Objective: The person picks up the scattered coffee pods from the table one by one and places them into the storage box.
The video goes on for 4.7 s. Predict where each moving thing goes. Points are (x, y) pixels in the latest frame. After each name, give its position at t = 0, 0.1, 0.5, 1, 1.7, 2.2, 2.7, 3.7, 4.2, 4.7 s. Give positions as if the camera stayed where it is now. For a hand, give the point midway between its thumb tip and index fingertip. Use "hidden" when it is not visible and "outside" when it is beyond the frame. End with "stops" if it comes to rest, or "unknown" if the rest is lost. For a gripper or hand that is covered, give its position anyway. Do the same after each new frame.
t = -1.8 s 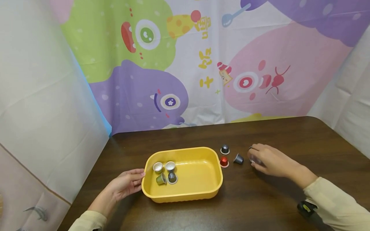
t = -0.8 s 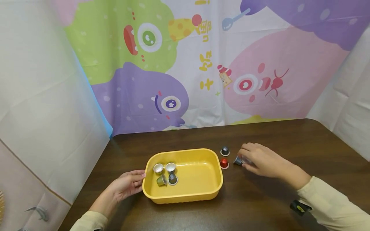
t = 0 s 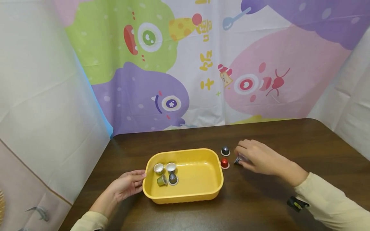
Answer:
blue-gray metallic coffee pod: (243, 157) (242, 157) (238, 154) (230, 151) (216, 148) (210, 146) (202, 145) (181, 153) (178, 159) (179, 167)
right hand: (233, 157) (233, 157) (229, 153) (222, 151) (209, 148) (202, 146) (195, 146) (177, 153) (176, 158) (177, 166)

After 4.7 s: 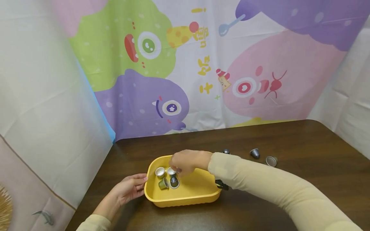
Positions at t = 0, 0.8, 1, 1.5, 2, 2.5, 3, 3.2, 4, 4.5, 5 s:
right hand: (177, 169) (178, 168) (178, 168) (178, 167) (176, 168) (175, 166) (180, 163) (183, 160) (200, 154) (214, 152) (225, 153)

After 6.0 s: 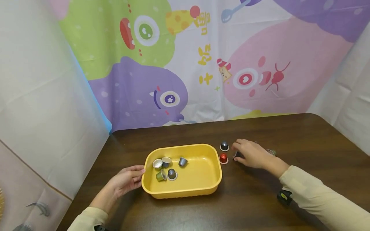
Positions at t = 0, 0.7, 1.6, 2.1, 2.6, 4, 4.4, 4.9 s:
dark gray coffee pod: (237, 155) (237, 156) (237, 154) (237, 152) (236, 150) (221, 147) (216, 145) (207, 144)
right hand: (229, 153) (229, 156) (230, 152) (230, 151) (230, 150) (215, 146) (208, 145) (201, 144)

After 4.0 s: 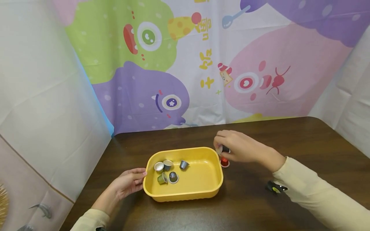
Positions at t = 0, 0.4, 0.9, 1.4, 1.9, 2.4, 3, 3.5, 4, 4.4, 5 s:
dark gray coffee pod: (223, 150) (217, 147) (208, 146) (195, 147) (186, 150) (181, 156) (174, 163) (168, 169) stops
right hand: (216, 149) (209, 148) (202, 147) (191, 148) (183, 152) (179, 157) (174, 164) (168, 168) (166, 167) (173, 164) (182, 159)

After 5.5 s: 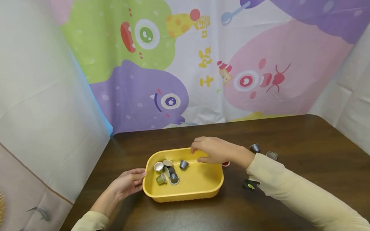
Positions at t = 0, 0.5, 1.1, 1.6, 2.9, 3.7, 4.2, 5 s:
red coffee pod: (225, 164) (225, 164) (225, 164) (224, 160) (226, 155) (225, 152) (224, 150) (213, 148)
right hand: (193, 155) (203, 152) (215, 151) (218, 155) (221, 156) (220, 152) (220, 150) (209, 148)

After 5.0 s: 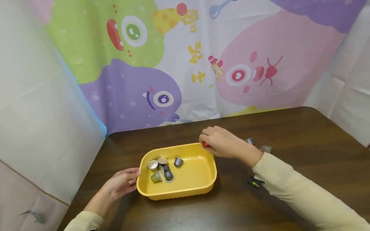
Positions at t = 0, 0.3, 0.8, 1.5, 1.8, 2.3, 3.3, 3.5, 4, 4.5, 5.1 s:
red coffee pod: (205, 144) (200, 146) (191, 147) (181, 150) (181, 154) (182, 158) (183, 165) stops
right hand: (201, 145) (196, 146) (189, 146) (180, 151) (184, 154) (180, 156) (178, 157) (180, 154) (197, 141) (217, 138) (230, 139)

